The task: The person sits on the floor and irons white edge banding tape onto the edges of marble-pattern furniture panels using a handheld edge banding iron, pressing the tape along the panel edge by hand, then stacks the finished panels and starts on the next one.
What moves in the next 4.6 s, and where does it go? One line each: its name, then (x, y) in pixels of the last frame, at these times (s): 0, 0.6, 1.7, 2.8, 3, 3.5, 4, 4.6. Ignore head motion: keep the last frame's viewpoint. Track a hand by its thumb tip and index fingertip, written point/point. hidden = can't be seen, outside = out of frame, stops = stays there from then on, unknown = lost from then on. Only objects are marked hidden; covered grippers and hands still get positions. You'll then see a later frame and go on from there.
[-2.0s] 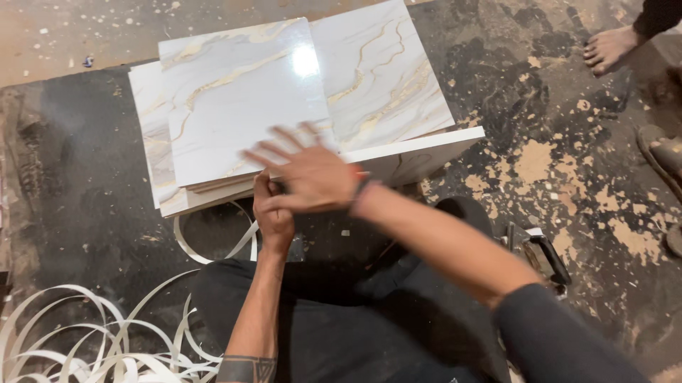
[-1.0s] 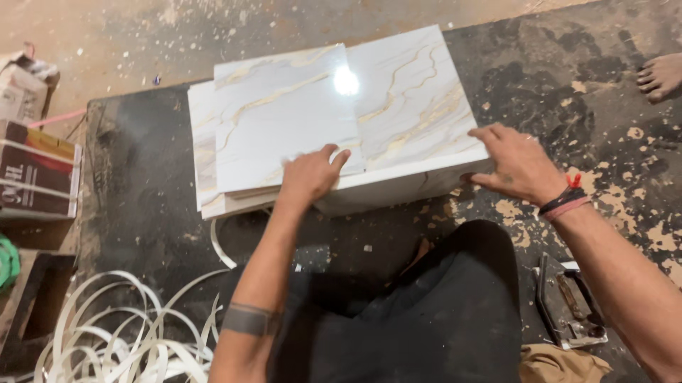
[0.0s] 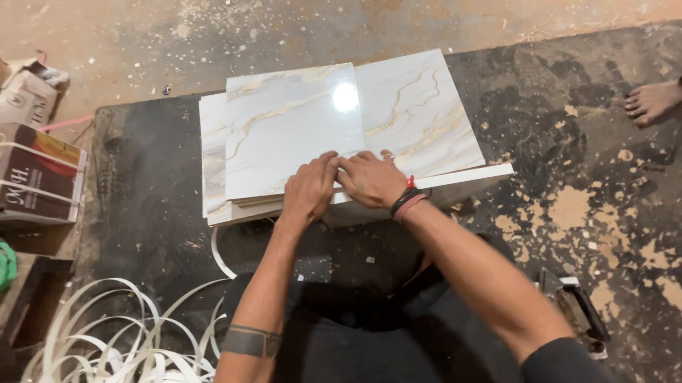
marble-pattern panel: (418, 196) (412, 201) (408, 201) (391, 205) (383, 206) (380, 199) (382, 199) (397, 240)
white edge banding strip: (410, 185) (396, 187) (402, 191) (397, 187) (384, 187) (381, 181) (380, 181) (399, 257)
left hand: (333, 161)/(334, 154) (444, 175)/(421, 138) (357, 210)/(340, 192) (342, 207)/(332, 190) (311, 217)/(303, 198) (311, 209)/(301, 192) (310, 206)/(302, 195) (321, 286)/(318, 266)
right hand: (347, 182)/(343, 166) (465, 136)/(461, 150) (475, 155)/(470, 132) (464, 196)/(466, 176) (459, 190)/(459, 169) (467, 169)/(471, 148) (471, 168)/(472, 154) (492, 247)/(495, 226)

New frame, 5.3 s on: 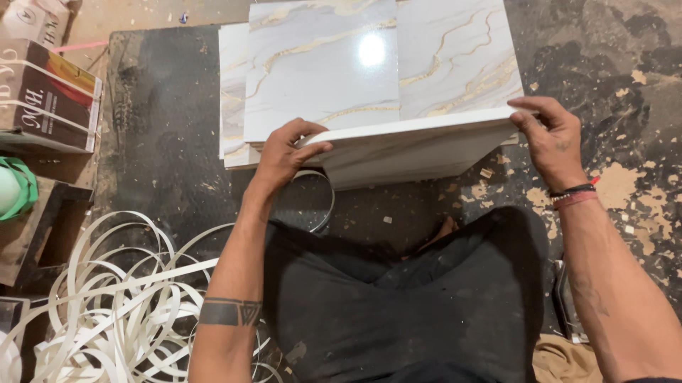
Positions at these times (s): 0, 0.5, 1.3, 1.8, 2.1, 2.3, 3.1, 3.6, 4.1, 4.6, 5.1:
marble-pattern panel: (405, 151) (408, 150) (408, 147) (428, 151) (434, 151) (434, 151) (458, 151) (450, 154) (453, 155) (438, 157) (414, 161)
metal iron with black handle: (565, 303) (565, 303) (565, 303) (565, 303) (565, 303) (565, 303) (565, 303) (586, 297) (645, 142) (536, 120) (512, 123)
white edge banding strip: (405, 126) (407, 122) (409, 117) (433, 127) (439, 125) (439, 125) (421, 134) (419, 132) (416, 136) (401, 133) (400, 138)
left hand: (331, 146)/(325, 134) (328, 144)/(324, 131) (325, 135)/(320, 126) (353, 143)/(345, 132) (354, 139)/(349, 129) (354, 140)/(349, 130) (461, 139)/(460, 134) (461, 136)/(460, 133) (462, 140)/(459, 137) (438, 137)/(438, 133) (351, 150)/(351, 145)
right hand: (513, 115)/(514, 103) (510, 112)/(511, 100) (506, 106)/(508, 95) (542, 119)/(543, 108) (545, 120)/(545, 110) (542, 121)/(543, 110) (587, 147)/(599, 130) (586, 260)/(591, 277) outside/(660, 123) (531, 65)/(532, 83) (512, 74)/(520, 78)

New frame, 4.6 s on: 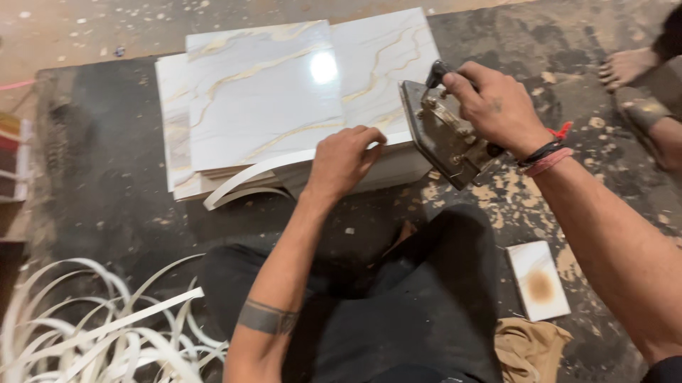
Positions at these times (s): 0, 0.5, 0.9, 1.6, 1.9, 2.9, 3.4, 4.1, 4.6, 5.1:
marble-pattern panel: (384, 166) (361, 173) (372, 169) (347, 178) (356, 172) (392, 159) (391, 159) (378, 166) (373, 170) (372, 171)
metal iron with black handle: (450, 128) (431, 133) (489, 118) (375, 139) (493, 114) (276, 168) (266, 173) (278, 169) (393, 140) (434, 128)
white edge banding strip: (346, 148) (341, 154) (357, 153) (323, 163) (345, 154) (389, 145) (384, 147) (369, 152) stops
left hand: (380, 148)/(380, 144) (300, 169)/(299, 164) (327, 166)/(326, 161) (284, 177)/(281, 171) (281, 178)/(280, 169) (283, 168)/(281, 178) (279, 162)/(277, 170) (272, 204)/(256, 179) (291, 186)/(287, 173) (292, 186)/(286, 176)
right hand: (450, 77)/(455, 92) (434, 86)/(444, 88) (509, 64)/(510, 73) (376, 95)/(384, 96) (511, 63)/(516, 62) (289, 112)/(312, 111) (289, 113)/(311, 111) (293, 123)/(308, 109) (410, 105)/(426, 87) (446, 90)/(464, 75)

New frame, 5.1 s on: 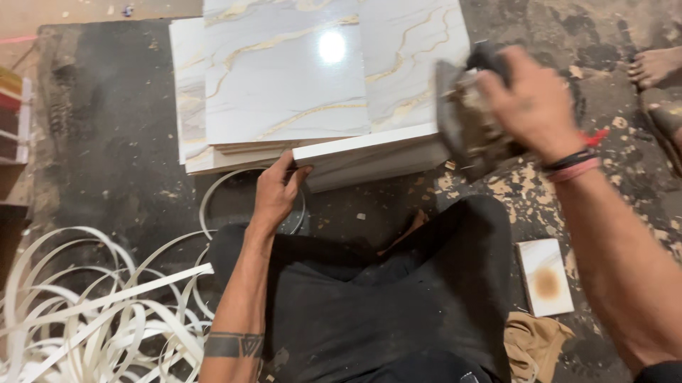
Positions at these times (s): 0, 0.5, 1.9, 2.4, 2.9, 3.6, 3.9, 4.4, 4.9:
marble-pattern panel: (392, 156) (399, 150) (373, 157) (400, 156) (413, 162) (414, 158) (404, 161) (405, 171) (504, 178)
metal iron with black handle: (477, 115) (305, 158) (557, 276) stops
white edge banding strip: (392, 136) (392, 136) (392, 136) (409, 135) (414, 143) (412, 141) (408, 143) (420, 167) hidden
left hand: (309, 166)/(303, 156) (300, 172)/(297, 161) (280, 165)/(274, 148) (334, 171)/(317, 152) (335, 173)/(324, 156) (324, 170)/(305, 139) (333, 168)/(324, 155) (331, 188)/(329, 161) (423, 211)/(442, 194)
right hand: (481, 76)/(500, 61) (280, 119)/(298, 107) (563, 145)/(563, 135) (357, 128)/(360, 92) (367, 139)/(357, 126) (243, 192)/(229, 147) (463, 143)/(466, 84) (284, 222)/(243, 180) (483, 211)/(493, 172)

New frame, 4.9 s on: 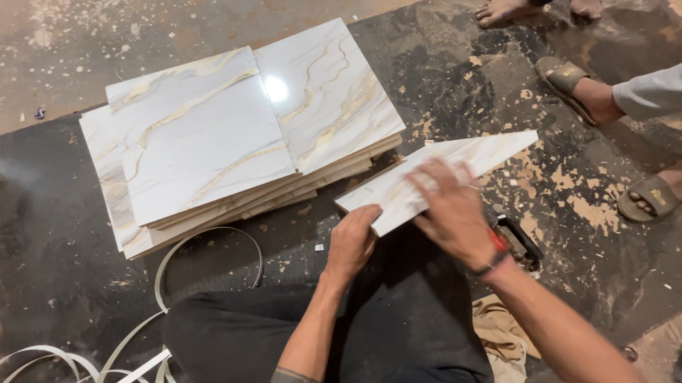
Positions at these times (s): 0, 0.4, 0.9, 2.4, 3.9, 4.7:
marble-pattern panel: (426, 179) (437, 192) (441, 199) (280, 288) (333, 243) (327, 245)
left hand: (368, 228)/(379, 208) (377, 253)/(389, 235) (354, 269)/(356, 248) (170, 319)/(177, 308) (240, 246)/(243, 234) (233, 248)/(230, 236)
right hand: (418, 214)/(411, 178) (427, 230)/(435, 211) (458, 236)/(475, 215) (432, 341)/(435, 321) (381, 196)/(383, 172) (389, 191)/(380, 193)

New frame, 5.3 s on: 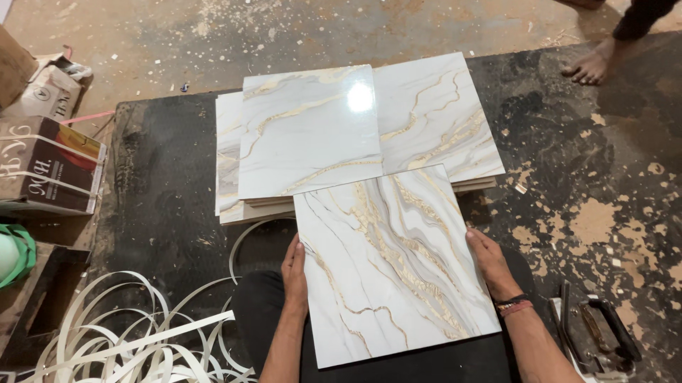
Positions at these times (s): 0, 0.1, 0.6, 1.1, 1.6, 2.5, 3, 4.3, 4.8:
right hand: (468, 231)/(456, 228) (467, 230)/(456, 226) (464, 230)/(459, 225) (462, 230)/(458, 224) (465, 226)/(454, 222) (462, 214)/(445, 219) (462, 218)/(448, 220) (459, 219)/(453, 212) (458, 219)/(454, 210)

